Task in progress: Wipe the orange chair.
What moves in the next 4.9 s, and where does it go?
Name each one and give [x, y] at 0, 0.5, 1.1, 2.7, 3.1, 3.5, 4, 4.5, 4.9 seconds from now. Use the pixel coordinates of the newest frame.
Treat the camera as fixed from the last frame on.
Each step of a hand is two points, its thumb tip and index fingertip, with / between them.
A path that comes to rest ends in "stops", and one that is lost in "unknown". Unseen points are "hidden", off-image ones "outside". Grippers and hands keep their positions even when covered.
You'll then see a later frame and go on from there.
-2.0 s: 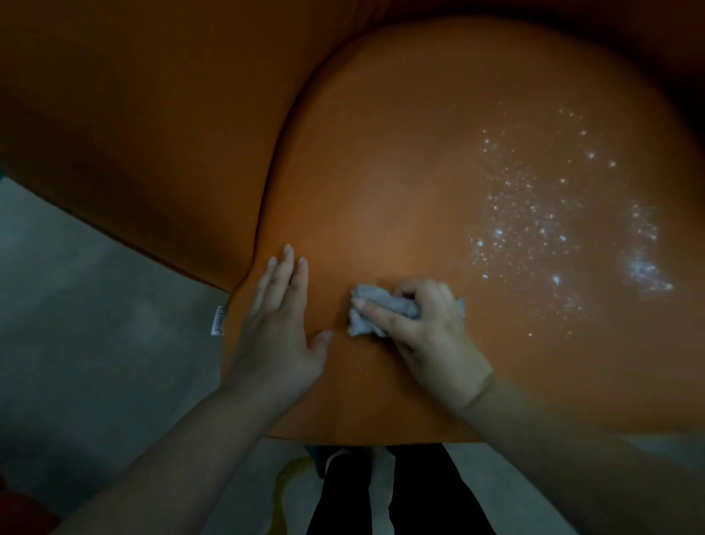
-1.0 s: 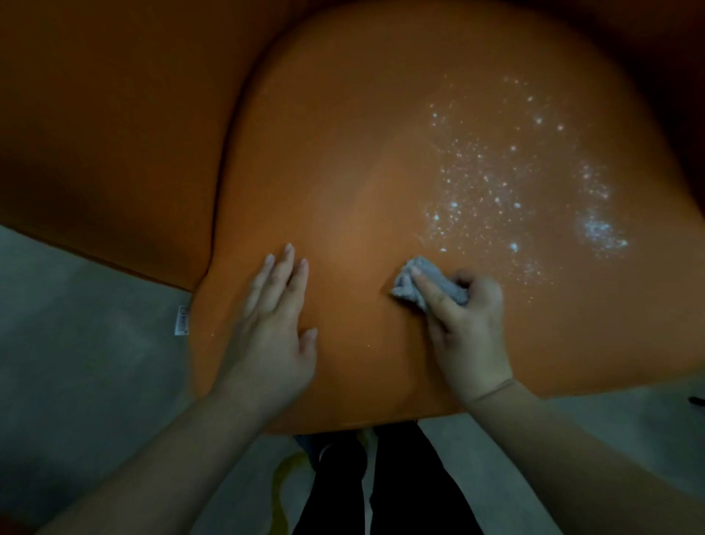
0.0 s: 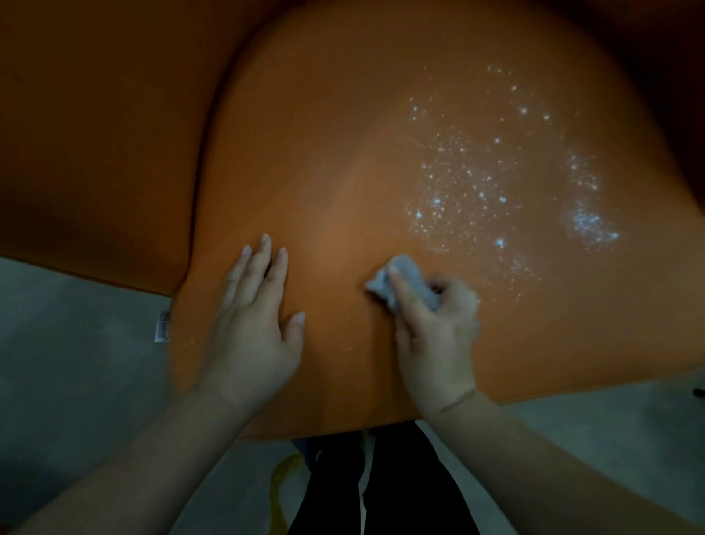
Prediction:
small gray cleaning cloth: [404, 286] [392, 243] [454, 148] hidden hidden hidden [492, 120] [511, 154] [503, 160]
left hand: [300, 310]/[282, 244] [343, 247]/[324, 184] [365, 171]/[341, 120] unknown
right hand: [404, 313]/[395, 265] [393, 254]/[376, 219] [451, 168]/[449, 125] unknown

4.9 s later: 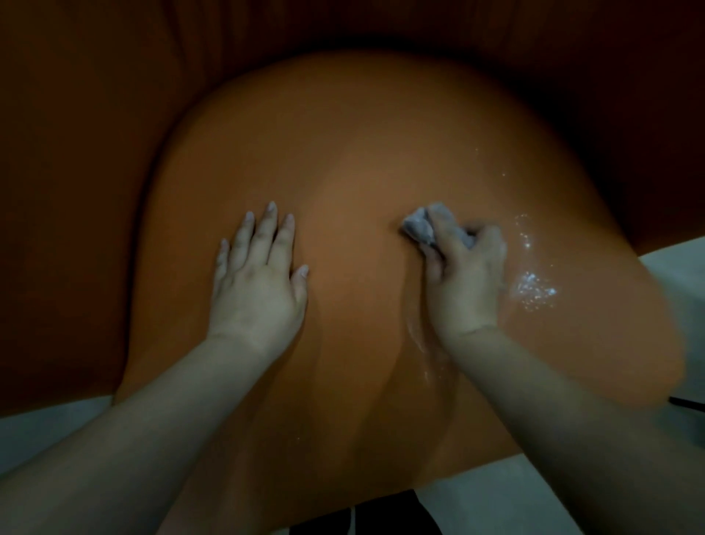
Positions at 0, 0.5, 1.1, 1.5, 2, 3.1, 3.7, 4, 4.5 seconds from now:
small gray cleaning cloth: [435, 228] [450, 296] [385, 328] [401, 343] [526, 281] [504, 248] [510, 136] [491, 172] [525, 166]
left hand: [301, 261]/[283, 209] [305, 269]/[290, 218] [324, 294]/[312, 240] [352, 289]/[342, 236] [397, 261]/[393, 209] [414, 227]/[412, 179] stops
right hand: [431, 249]/[431, 210] [440, 323]/[447, 276] [393, 342]/[389, 309] [400, 365]/[395, 320] [515, 300]/[529, 261] [505, 263]/[505, 222] [502, 146]/[514, 110] [486, 190]/[485, 151] [515, 184]/[523, 146]

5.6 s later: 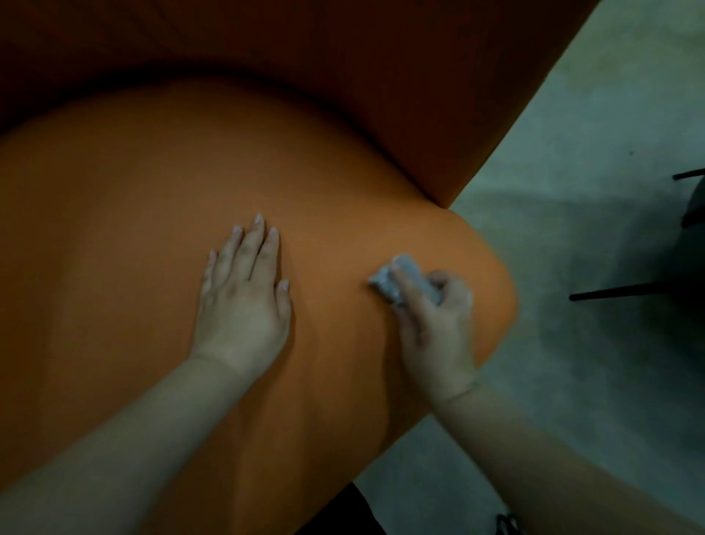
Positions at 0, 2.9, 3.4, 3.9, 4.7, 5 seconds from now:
small gray cleaning cloth: [404, 282] outside [198, 445] hidden hidden hidden
left hand: [282, 277]/[268, 227] outside outside unknown
right hand: [399, 307]/[395, 265] outside [218, 451]/[169, 448] unknown

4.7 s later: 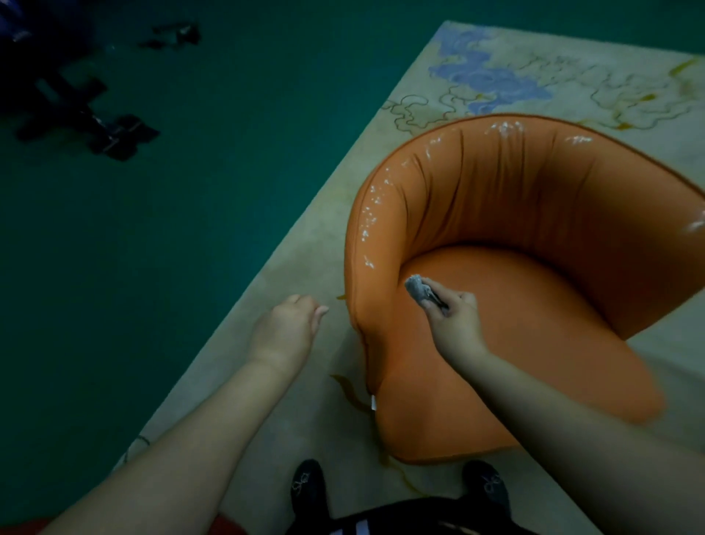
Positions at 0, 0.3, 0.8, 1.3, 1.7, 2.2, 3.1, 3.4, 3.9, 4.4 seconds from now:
small gray cleaning cloth: [423, 291] [396, 285] [416, 263] [403, 256] [386, 261] [375, 255] [377, 246] [370, 240] [374, 219] [374, 219]
left hand: [320, 308]/[306, 319] [283, 288]/[286, 266] [321, 253]/[322, 226] [350, 231]/[350, 188] [357, 246]/[356, 200] [355, 253]/[356, 206] [354, 252]/[358, 204] [353, 246]/[358, 194] [354, 239]/[361, 192] [356, 237]/[359, 192]
right hand: [426, 302]/[425, 280] [393, 295]/[397, 274] [413, 271]/[418, 251] [399, 259]/[417, 247] [382, 264]/[399, 252] [370, 261]/[388, 242] [371, 254]/[386, 233] [363, 249]/[375, 225] [371, 227]/[369, 209] [372, 229]/[370, 207]

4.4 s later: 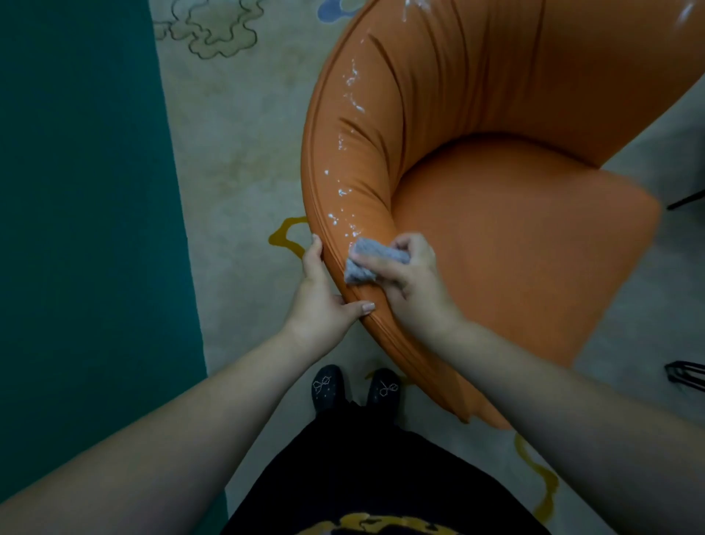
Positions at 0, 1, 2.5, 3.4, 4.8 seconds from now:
small gray cleaning cloth: [374, 261] [342, 196] [343, 149] [352, 86] [357, 133]
left hand: [370, 303]/[314, 233] [352, 252]/[311, 188] [327, 199]/[302, 117] [323, 162]/[316, 81] [326, 92]/[320, 65]
right hand: [380, 275]/[357, 251] [346, 213]/[325, 192] [325, 158]/[330, 133] [341, 99]/[340, 76] [352, 149]/[343, 123]

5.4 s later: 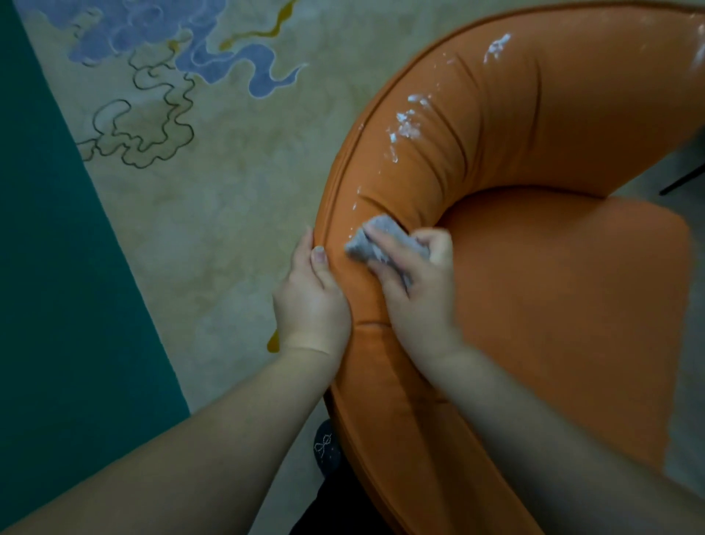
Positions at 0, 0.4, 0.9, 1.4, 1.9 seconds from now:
small gray cleaning cloth: [384, 245] [365, 249] [389, 316] [384, 303] [401, 321]
right hand: [373, 256]/[372, 220] [359, 266]/[346, 238] [382, 330]/[369, 298] [378, 311]/[362, 296] [393, 329]/[378, 312]

